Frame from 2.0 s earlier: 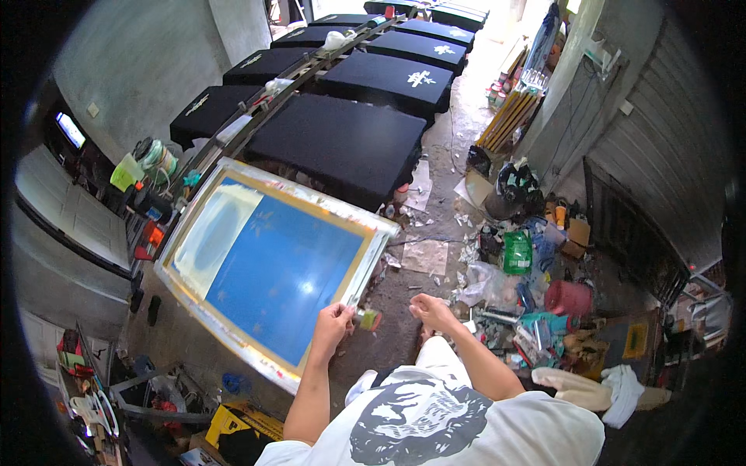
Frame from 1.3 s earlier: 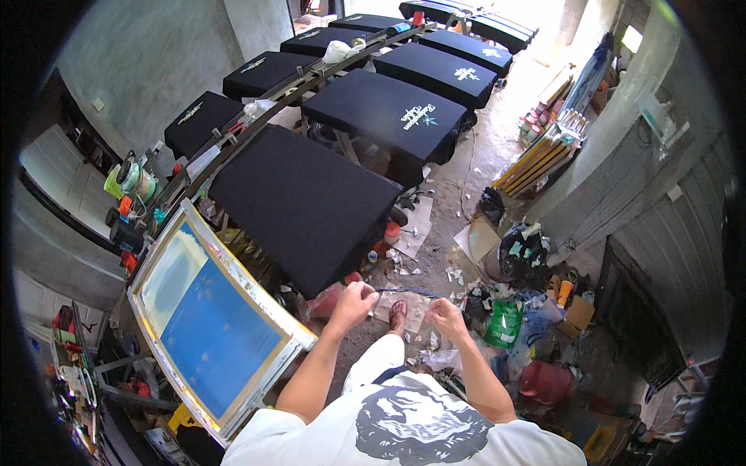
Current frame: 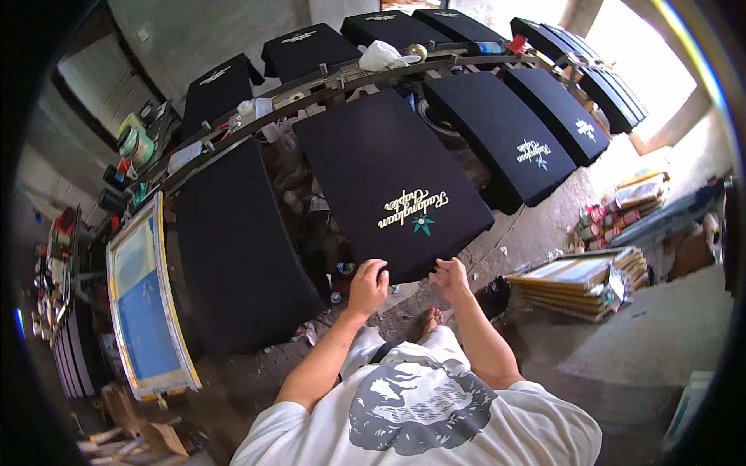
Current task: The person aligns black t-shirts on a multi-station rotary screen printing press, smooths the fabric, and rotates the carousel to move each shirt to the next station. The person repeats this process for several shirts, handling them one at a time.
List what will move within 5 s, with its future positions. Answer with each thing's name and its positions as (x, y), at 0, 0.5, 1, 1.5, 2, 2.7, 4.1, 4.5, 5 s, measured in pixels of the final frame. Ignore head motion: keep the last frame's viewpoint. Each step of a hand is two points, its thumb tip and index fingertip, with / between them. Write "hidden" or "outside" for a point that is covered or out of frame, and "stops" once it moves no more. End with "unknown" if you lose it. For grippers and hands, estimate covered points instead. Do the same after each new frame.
black t-shirt with cream lettering and teal leaf print: (388, 175) (390, 181) (394, 164) (386, 183) (387, 187) (401, 197) (417, 176) (406, 150) (393, 185)
left hand: (385, 273)/(385, 264) (436, 264)/(434, 246) (464, 226)/(472, 196) (352, 268)/(340, 268) (328, 289)/(319, 296) (329, 308)/(339, 305) (172, 227)/(170, 176) (244, 233)/(247, 210) (333, 302)/(329, 303)
right hand: (436, 263)/(441, 258) (446, 255)/(452, 260) (464, 222)/(467, 227) (480, 231)/(478, 240) (504, 216)/(494, 240) (497, 219)/(494, 218) (577, 70)/(571, 59) (541, 107)/(538, 109) (502, 233)/(508, 226)

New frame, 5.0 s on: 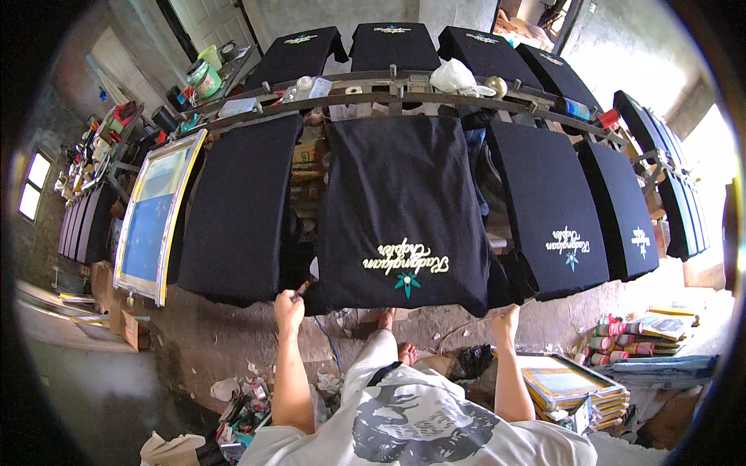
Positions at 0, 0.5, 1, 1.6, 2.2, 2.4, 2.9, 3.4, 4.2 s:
black t-shirt with cream lettering and teal leaf print: (402, 216) (396, 223) (395, 204) (449, 237) (409, 362) (394, 400) (327, 446) (365, 367) (390, 396)
left hand: (297, 297)/(294, 296) (318, 166)/(324, 178) (355, 155)/(355, 149) (361, 184)/(359, 182) (224, 432)/(216, 414) outside outside (219, 389)/(211, 388) (239, 415)/(232, 408)
right hand: (494, 311)/(504, 306) (436, 210)/(443, 205) (390, 130)/(379, 147) (541, 209)/(540, 172) (570, 336)/(570, 326) (549, 336)/(544, 326) (438, 391)/(434, 378) (551, 324)/(546, 312) (529, 390)/(537, 369)

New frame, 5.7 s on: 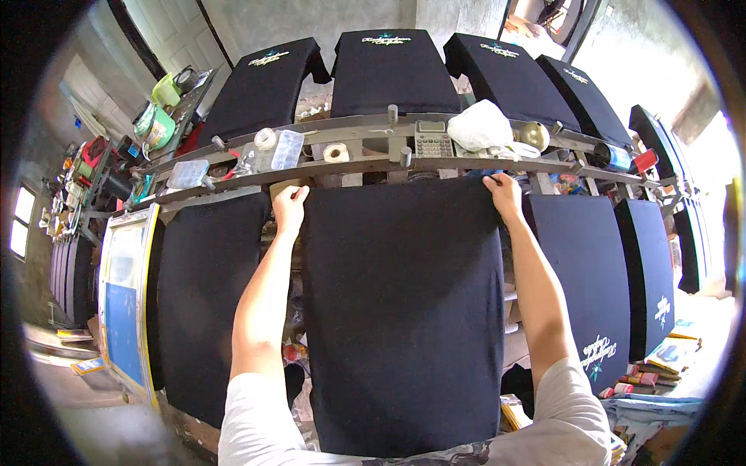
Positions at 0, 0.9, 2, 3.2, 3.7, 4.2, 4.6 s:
black t-shirt with cream lettering and teal leaf print: (403, 309) (409, 306) (410, 328) (405, 320) (409, 322) (409, 326) (410, 320)
left hand: (306, 188)/(302, 193) (311, 320)/(321, 323) (320, 420)/(292, 399) (315, 411)/(298, 397) (397, 423)/(403, 419) (398, 428)/(402, 433) (395, 430)/(400, 431)
right hand: (485, 179)/(491, 180) (503, 308)/(500, 314) (500, 402)/(509, 383) (494, 404)/(505, 387) (434, 429)/(439, 424) stops

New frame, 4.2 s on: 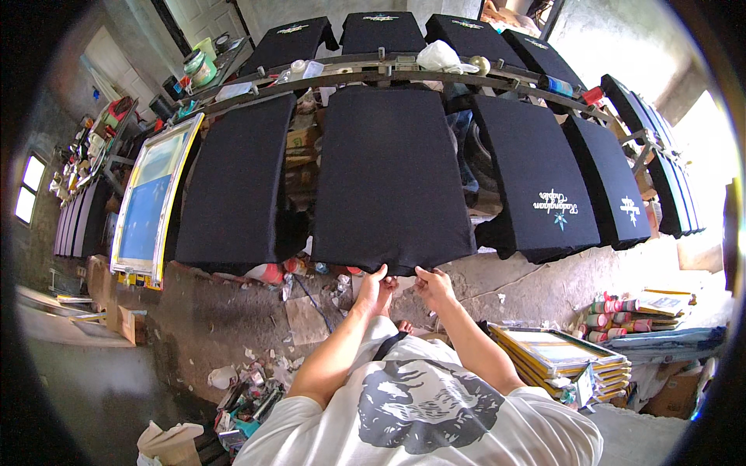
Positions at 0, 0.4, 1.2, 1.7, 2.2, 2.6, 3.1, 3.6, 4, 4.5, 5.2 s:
black t-shirt with cream lettering and teal leaf print: (390, 177) (391, 176) (388, 176) (383, 177) (371, 168) (386, 168) (386, 168) (391, 174) (402, 165) (400, 163) (385, 156)
left hand: (384, 264)/(388, 269) (382, 274)/(386, 278) (318, 198)/(319, 199) (317, 204)/(322, 216) (308, 204)/(306, 209) (304, 204)/(304, 205) (409, 122)/(408, 121) (432, 117)/(431, 116) (448, 103)/(446, 101) (440, 93)/(439, 93) (328, 189)/(316, 179)
right hand: (417, 268)/(424, 265) (420, 269)/(424, 267) (373, 150)/(377, 150) (333, 108)/(331, 104) (320, 100)/(317, 98) (330, 95)/(326, 95) (453, 164)/(455, 160) (458, 207)/(456, 217) (472, 206)/(471, 217) (471, 208)/(471, 217) (416, 177)/(415, 171)

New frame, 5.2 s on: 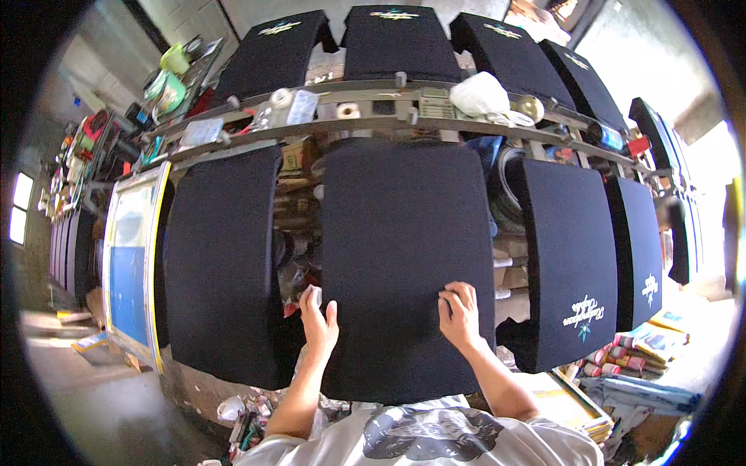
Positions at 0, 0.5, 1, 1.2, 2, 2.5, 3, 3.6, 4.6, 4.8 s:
black t-shirt with cream lettering and teal leaf print: (406, 266) (396, 266) (387, 260) (387, 258) (394, 258) (410, 267) stops
left hand: (333, 303)/(317, 288) (323, 310)/(329, 319) (313, 323)/(310, 326) (313, 324)/(309, 327) (319, 323)/(317, 325) (319, 339)/(320, 334) (324, 372)/(324, 368) (390, 383)/(389, 380) (360, 368)/(361, 370) (319, 364)/(321, 350)
right hand: (443, 301)/(443, 295) (330, 161)/(331, 153) (320, 153)/(317, 147) (318, 149)/(315, 144) (318, 151)/(315, 147) (388, 184)/(386, 177) (487, 350)/(488, 347) (432, 383)/(435, 378) (457, 374)/(459, 369) (501, 362)/(493, 353)

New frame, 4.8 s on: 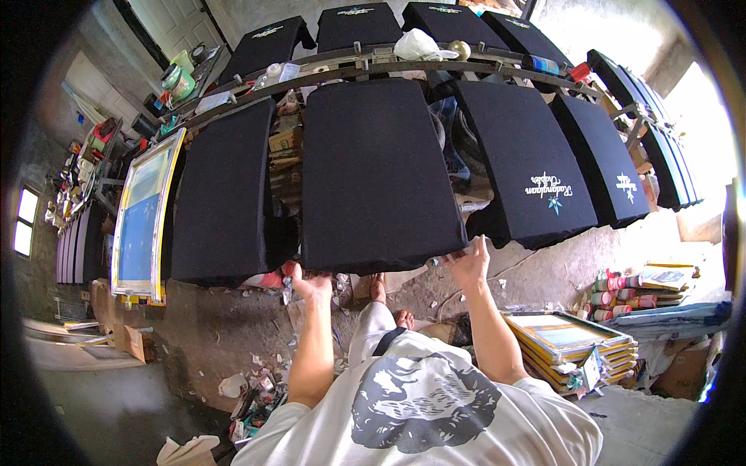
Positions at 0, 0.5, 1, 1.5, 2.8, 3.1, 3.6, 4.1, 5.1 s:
left hand: (302, 263)/(304, 252) (302, 261)/(289, 251) (305, 270)/(290, 259) (369, 252)/(358, 232) (366, 130)/(361, 115) (373, 210)/(368, 187) (361, 187)/(366, 169) (331, 105)/(313, 98) (405, 245)/(384, 220)
right hand: (473, 236)/(465, 233) (463, 243)/(470, 228) (465, 245)/(472, 231) (399, 253)/(396, 238) (369, 128)/(368, 114) (376, 205)/(376, 186) (388, 180)/(382, 159) (387, 98)/(408, 84) (422, 238)/(441, 211)

